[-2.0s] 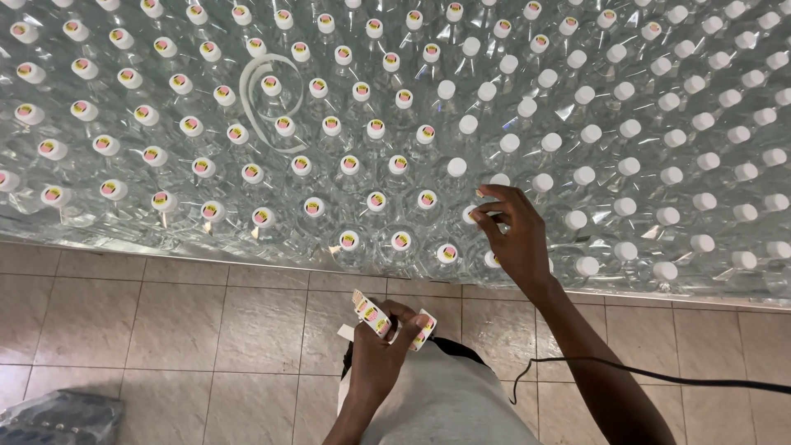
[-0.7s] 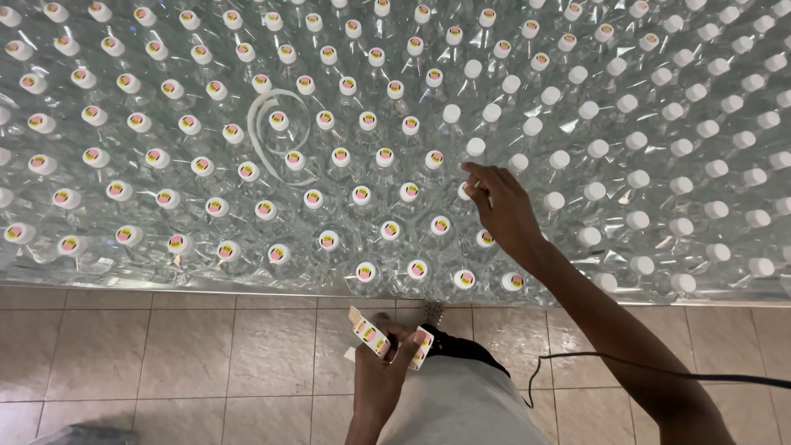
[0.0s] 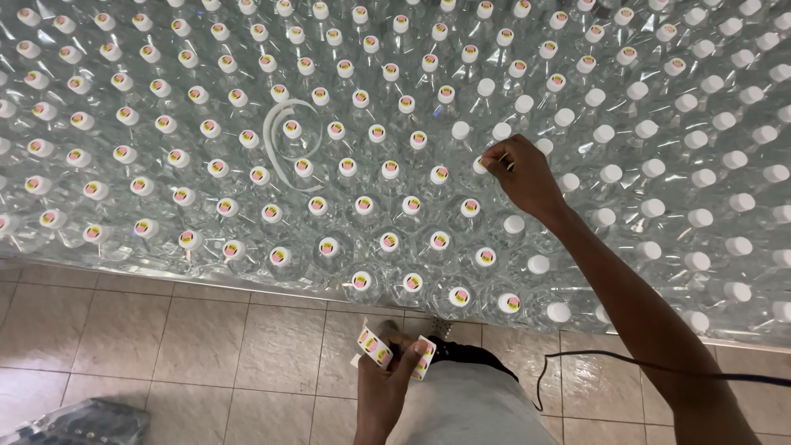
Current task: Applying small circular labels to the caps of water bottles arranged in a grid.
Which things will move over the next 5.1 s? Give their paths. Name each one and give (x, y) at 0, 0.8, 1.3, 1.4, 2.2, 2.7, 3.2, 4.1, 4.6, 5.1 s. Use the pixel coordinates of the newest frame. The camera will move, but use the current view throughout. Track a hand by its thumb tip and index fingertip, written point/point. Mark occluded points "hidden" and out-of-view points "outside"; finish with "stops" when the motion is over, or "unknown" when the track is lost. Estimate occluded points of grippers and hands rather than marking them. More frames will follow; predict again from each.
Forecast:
strip of round pink and yellow labels: (377, 350) (375, 328) (386, 336) (384, 337) (384, 344) (385, 343) (390, 344) (393, 339) (384, 338) (352, 355)
left hand: (423, 341)/(416, 360) (421, 315)/(416, 329) (436, 336)/(432, 308) (431, 332)/(433, 316) (438, 338)/(440, 323) (452, 347)/(428, 351) (450, 337)/(455, 325) (463, 364)/(436, 306) (446, 335)/(426, 344) (406, 337)/(390, 351)
right hand: (485, 161)/(487, 163) (452, 264)/(446, 257) (443, 330)/(440, 318) (442, 334)/(438, 318) (452, 339)/(454, 309) (461, 347)/(461, 302) (462, 339)/(463, 302) (462, 349)/(466, 303) (469, 269)/(466, 257) (460, 122)/(466, 102)

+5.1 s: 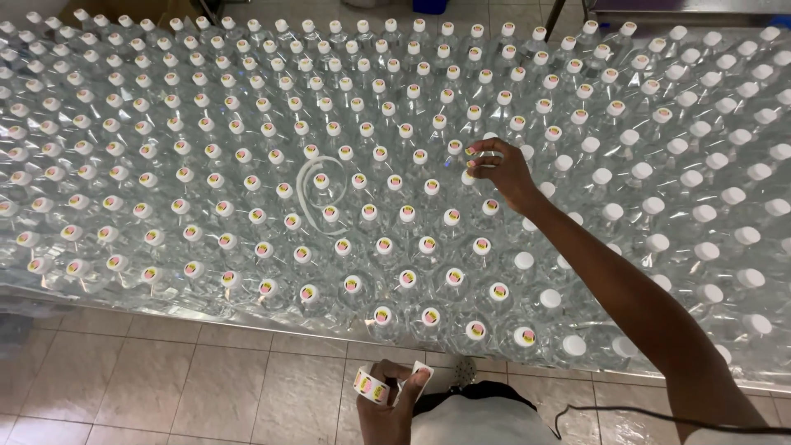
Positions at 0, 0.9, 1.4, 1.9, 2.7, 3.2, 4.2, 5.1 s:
left hand: (425, 370)/(410, 385) (414, 371)/(403, 389) (415, 369)/(406, 389) (415, 370)/(406, 389) (426, 368)/(416, 384) (421, 376)/(411, 393) (426, 379)/(414, 397) (447, 415)/(418, 410)
right hand: (468, 171)/(473, 154) (494, 137)/(497, 120) (493, 134)/(495, 120) (491, 133)/(498, 107) (509, 174)/(508, 157) (513, 158)/(515, 150) (534, 221)/(536, 221) (445, 410)/(437, 385)

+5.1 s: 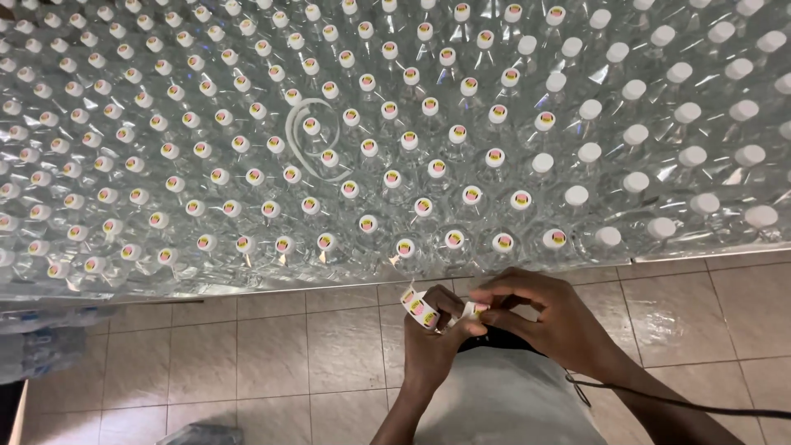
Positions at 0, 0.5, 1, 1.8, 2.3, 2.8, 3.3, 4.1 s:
strip of round pink and yellow labels: (423, 310) (454, 323) (529, 315) (595, 310) (565, 310) (512, 313) (503, 317) (513, 317)
left hand: (487, 322)/(457, 323) (506, 321)/(499, 322) (589, 323)/(571, 289) (667, 317)/(634, 305) (632, 313)/(597, 314) (583, 337)/(554, 305) (565, 328)/(550, 332) (575, 318)/(555, 328)
right hand: (484, 316)/(471, 295) (523, 324)/(515, 313) (606, 323)/(602, 288) (686, 313)/(681, 274) (664, 311)/(663, 286) (598, 329)/(609, 292) (593, 330)/(608, 297) (616, 228)/(624, 197)

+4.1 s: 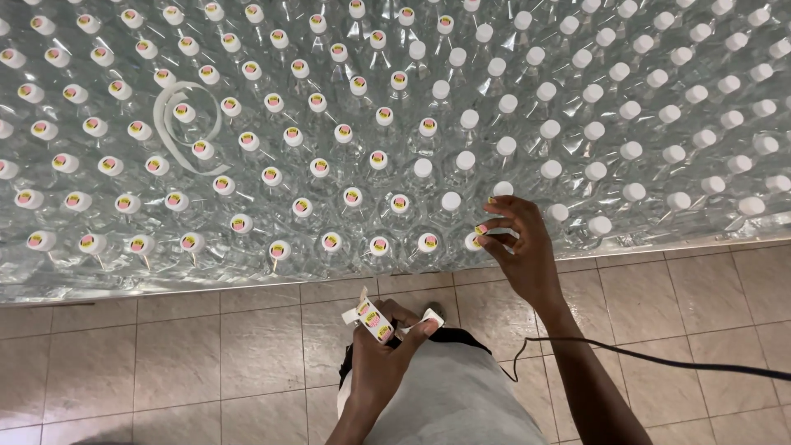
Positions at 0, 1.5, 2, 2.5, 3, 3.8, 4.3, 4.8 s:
strip of round pink and yellow labels: (377, 323) (362, 315) (355, 313) (338, 318) (337, 315) (328, 331) (323, 326) (316, 314)
left hand: (433, 322)/(417, 333) (416, 310)/(400, 323) (410, 308)/(394, 322) (392, 310)/(376, 323) (391, 310)/(375, 324) (382, 321)/(365, 337) (372, 313)/(360, 330) (368, 301)/(350, 321)
right hand: (479, 236)/(487, 206) (456, 198)/(452, 182) (453, 175)/(455, 152) (422, 162)/(420, 145) (423, 157)/(422, 135) (418, 43)/(417, 46) (416, 46)/(418, 47) (414, 69)/(397, 69)

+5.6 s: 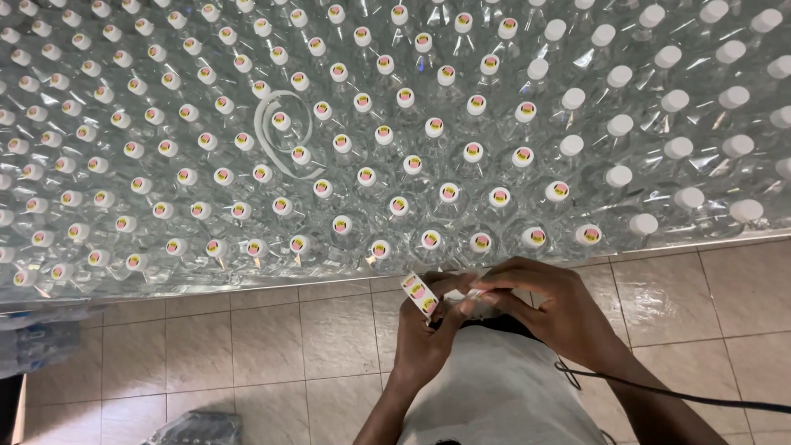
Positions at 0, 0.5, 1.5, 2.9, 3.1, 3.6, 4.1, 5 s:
strip of round pink and yellow labels: (421, 294) (423, 303) (585, 321) (613, 318) (579, 308) (532, 313) (526, 306) (544, 296)
left hand: (469, 299)/(475, 274) (482, 306)/(464, 315) (661, 334)/(624, 341) (677, 314)/(658, 322) (656, 312)/(625, 318) (601, 317)/(578, 327) (592, 308)/(568, 317) (610, 288)/(588, 302)
right hand: (486, 299)/(473, 288) (497, 315)/(494, 304) (680, 336)/(688, 283) (716, 319)/(727, 286) (692, 259)/(707, 227) (656, 218)/(654, 195) (654, 203)/(665, 182) (618, 164)/(617, 135)

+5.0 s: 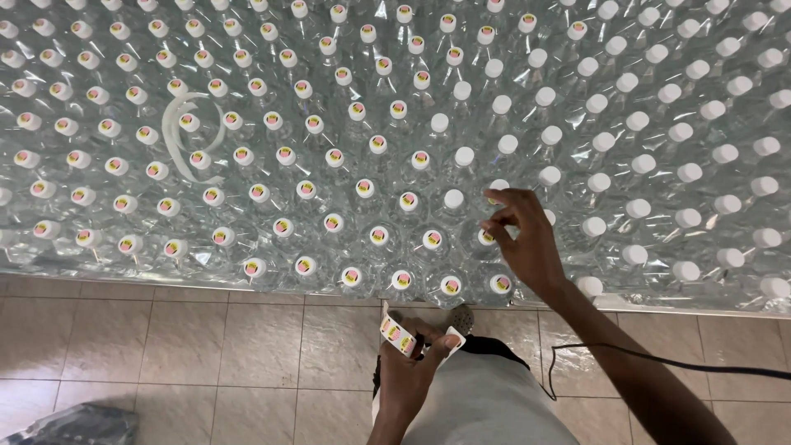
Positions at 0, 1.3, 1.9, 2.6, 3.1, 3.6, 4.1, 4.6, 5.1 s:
strip of round pink and yellow labels: (398, 335) (393, 344) (390, 347) (346, 340) (328, 354) (339, 355) (347, 349) (349, 352) (356, 346)
left hand: (456, 337)/(437, 348) (448, 338)/(432, 348) (446, 341)/(432, 352) (398, 335)/(389, 338) (389, 340)/(373, 352) (391, 350)/(387, 322) (413, 348)/(392, 362) (408, 341)/(404, 337) (414, 342)/(397, 354)
right hand: (485, 221)/(486, 195) (467, 149)/(468, 154) (457, 142)/(458, 126) (408, 339)/(397, 324) (392, 343)/(390, 338) (402, 349)/(401, 315) (414, 352)/(408, 313) (414, 343)/(412, 311) (413, 359)/(411, 312)

